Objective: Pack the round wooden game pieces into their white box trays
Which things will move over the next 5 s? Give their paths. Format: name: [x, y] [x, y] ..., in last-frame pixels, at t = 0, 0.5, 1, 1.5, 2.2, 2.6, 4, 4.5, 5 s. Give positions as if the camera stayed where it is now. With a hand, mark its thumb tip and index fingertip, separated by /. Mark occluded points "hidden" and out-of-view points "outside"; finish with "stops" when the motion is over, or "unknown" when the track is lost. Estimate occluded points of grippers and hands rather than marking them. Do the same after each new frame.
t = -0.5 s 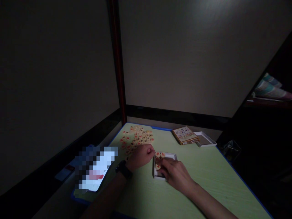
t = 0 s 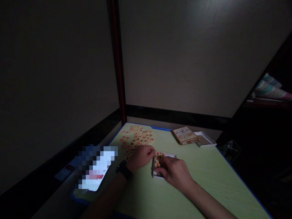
left hand: [154, 151]/[155, 155] [154, 151]/[155, 157] [155, 153]/[154, 160] [155, 153]/[155, 159] [155, 153]/[154, 159] [155, 153]/[155, 158] [137, 143]/[139, 142] [134, 142]/[138, 139] [137, 139]/[138, 137]
right hand: [156, 168]/[161, 164] [158, 168]/[160, 166] [160, 169]/[160, 168] [161, 168]/[162, 169] [162, 168]/[161, 168] [161, 167]/[161, 168] [172, 155]/[171, 151] [172, 155]/[170, 154] [173, 152]/[171, 151]

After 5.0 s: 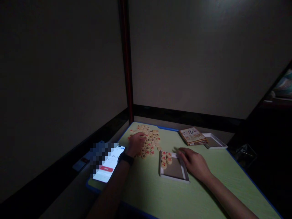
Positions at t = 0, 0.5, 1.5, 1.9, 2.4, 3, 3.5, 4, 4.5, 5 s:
round wooden game piece: hidden hidden [151, 147] [173, 168] [171, 168] [169, 167] [169, 168] [169, 168] hidden hidden
round wooden game piece: hidden hidden hidden hidden hidden hidden [161, 152] [172, 166] [170, 169] [169, 166]
left hand: [144, 138]/[145, 136] [137, 133]/[138, 133] [139, 134]/[139, 134] [150, 155]/[149, 151] [150, 156]/[147, 151] [149, 154]/[148, 153] [161, 156]/[161, 154] [167, 169]/[165, 161] [163, 169]/[158, 165] [168, 171]/[160, 166]

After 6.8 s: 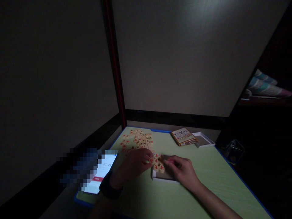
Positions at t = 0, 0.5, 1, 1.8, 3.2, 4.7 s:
round wooden game piece: [151, 160] [165, 174] [160, 176] [157, 175] stops
left hand: [150, 162]/[151, 159] [156, 176]/[152, 168] [156, 186]/[153, 180] [155, 183]/[153, 178] [127, 145]/[129, 144] [163, 160]/[163, 158]
right hand: [165, 161]/[165, 163] [166, 172]/[169, 173] [165, 176]/[166, 181] [165, 177]/[163, 183] [168, 160]/[167, 163] [165, 165]/[162, 156]

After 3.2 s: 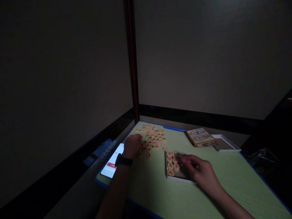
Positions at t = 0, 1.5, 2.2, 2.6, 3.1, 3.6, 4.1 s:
round wooden game piece: hidden [177, 158] [175, 170] [171, 170] stops
left hand: [139, 139]/[141, 138] [178, 159]/[177, 156] [166, 169]/[164, 172] [167, 173]/[165, 175] [165, 171]/[164, 172] [163, 171]/[164, 172] [147, 135]/[151, 135]
right hand: [183, 160]/[180, 162] [179, 164]/[176, 155] [174, 171]/[171, 169] [172, 174]/[170, 176] [171, 173]/[169, 174] [173, 173]/[170, 173] [181, 161]/[176, 160]

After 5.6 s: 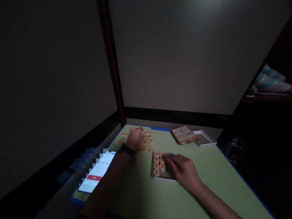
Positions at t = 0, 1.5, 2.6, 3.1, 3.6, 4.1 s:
round wooden game piece: hidden [172, 171] [167, 175] [168, 176] [167, 175] [162, 175]
left hand: [142, 136]/[143, 133] [158, 151]/[158, 149] [158, 151]/[158, 151] stops
right hand: [168, 160]/[164, 160] [173, 174]/[174, 176] [176, 174]/[170, 174] [176, 176]/[170, 177] [173, 182]/[170, 179] [169, 183]/[168, 180]

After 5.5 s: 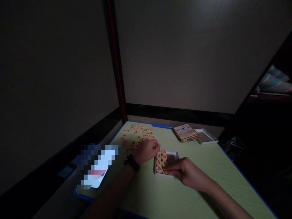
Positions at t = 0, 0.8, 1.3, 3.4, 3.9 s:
left hand: [157, 146]/[159, 149] [157, 146]/[156, 153] [157, 147]/[157, 153] [137, 133]/[141, 129] [146, 137]/[145, 136]
right hand: [168, 174]/[166, 179] [170, 172]/[167, 172] [170, 173]/[169, 173] unknown

